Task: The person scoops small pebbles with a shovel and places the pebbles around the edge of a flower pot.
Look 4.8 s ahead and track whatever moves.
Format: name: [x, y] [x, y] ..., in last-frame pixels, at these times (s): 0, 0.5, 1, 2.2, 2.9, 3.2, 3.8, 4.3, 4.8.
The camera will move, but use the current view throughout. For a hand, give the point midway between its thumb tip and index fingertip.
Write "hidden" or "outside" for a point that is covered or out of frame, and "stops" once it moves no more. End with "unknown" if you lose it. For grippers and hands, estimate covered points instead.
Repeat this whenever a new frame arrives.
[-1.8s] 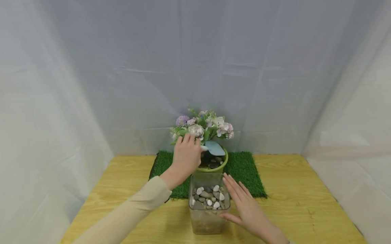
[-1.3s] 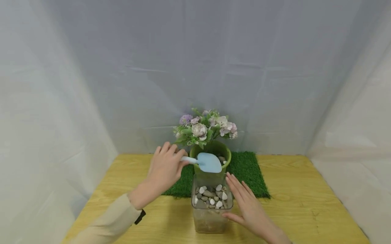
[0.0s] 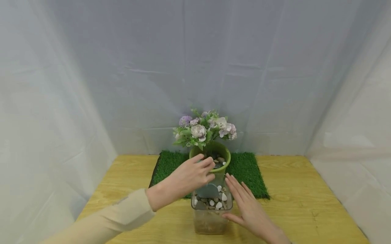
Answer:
light blue shovel with white handle: [206, 189] [203, 191] [203, 194] [202, 193] [211, 193] [213, 194] [209, 196] [206, 194] [200, 191]
scoop of gray and tan pebbles: hidden hidden hidden hidden [222, 203] [222, 203] [221, 203] [223, 200] [214, 193]
left hand: [201, 173] [191, 176] [191, 179] [192, 177] [194, 179] [198, 183] [191, 188] [184, 188] [176, 188]

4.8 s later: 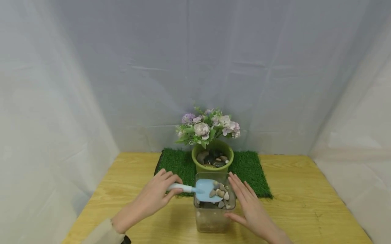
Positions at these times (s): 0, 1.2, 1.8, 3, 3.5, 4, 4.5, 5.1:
light blue shovel with white handle: [203, 190] [203, 189] [205, 159] [210, 153] [206, 169] [209, 189] [209, 187] [211, 186]
scoop of gray and tan pebbles: [218, 192] [217, 190] [219, 159] stops
left hand: [178, 186] [177, 184] [181, 158] [187, 150] [180, 163] [188, 181] [187, 180] [191, 181]

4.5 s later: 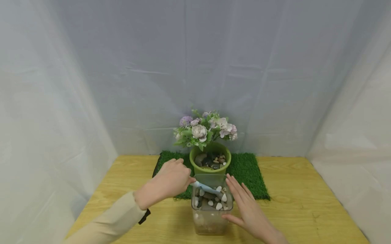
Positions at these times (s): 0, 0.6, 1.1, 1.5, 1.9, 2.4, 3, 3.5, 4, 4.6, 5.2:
light blue shovel with white handle: [206, 188] [208, 187] [212, 192] [212, 191] [201, 185] [191, 166] [194, 150] [191, 155] [194, 166] [204, 181] [197, 199]
single white pebble: hidden [221, 188] [225, 194] [226, 191] [216, 183] [204, 163] hidden hidden hidden hidden hidden
left hand: [185, 181] [188, 183] [190, 183] [186, 184] [175, 181] [167, 165] [179, 147] [171, 154] [172, 158] [197, 162] [203, 176]

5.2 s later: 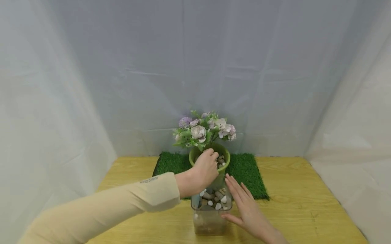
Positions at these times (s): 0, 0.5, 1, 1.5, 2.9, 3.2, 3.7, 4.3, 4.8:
light blue shovel with white handle: [197, 199] [197, 197] [195, 192] [201, 191] [196, 199] [195, 193] [198, 190] [199, 191] [202, 181]
left hand: [203, 176] [202, 173] [195, 170] [190, 174] [201, 176] [193, 172] [185, 175] [183, 180] [184, 170]

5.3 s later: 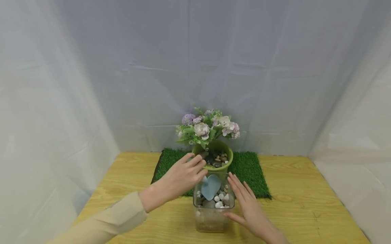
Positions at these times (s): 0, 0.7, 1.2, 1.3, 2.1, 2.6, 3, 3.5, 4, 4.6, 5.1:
light blue shovel with white handle: [210, 185] [212, 187] [212, 192] [212, 193] [212, 195] [212, 193] [213, 195] [206, 190] [196, 177] [196, 153] [200, 149]
scoop of white pebbles: [220, 200] [220, 200] [221, 203] [223, 204] [222, 206] [224, 203] [226, 203] [221, 194] [212, 178] [207, 154] [207, 154]
left hand: [196, 169] [196, 169] [196, 175] [196, 176] [195, 181] [193, 180] [193, 185] [183, 183] [173, 173] [176, 151] [181, 144]

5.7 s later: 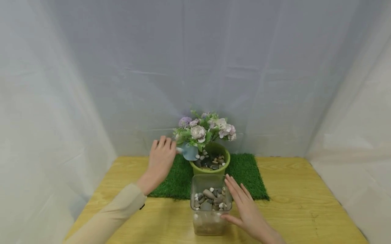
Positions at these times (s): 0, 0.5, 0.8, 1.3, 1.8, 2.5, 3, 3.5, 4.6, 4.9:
light blue shovel with white handle: [188, 152] [188, 153] [186, 158] [196, 179] [206, 192] [209, 197] stops
left hand: [173, 147] [172, 149] [166, 156] [175, 170] [192, 179] [199, 181] [192, 181] [191, 183] [185, 186] [185, 188]

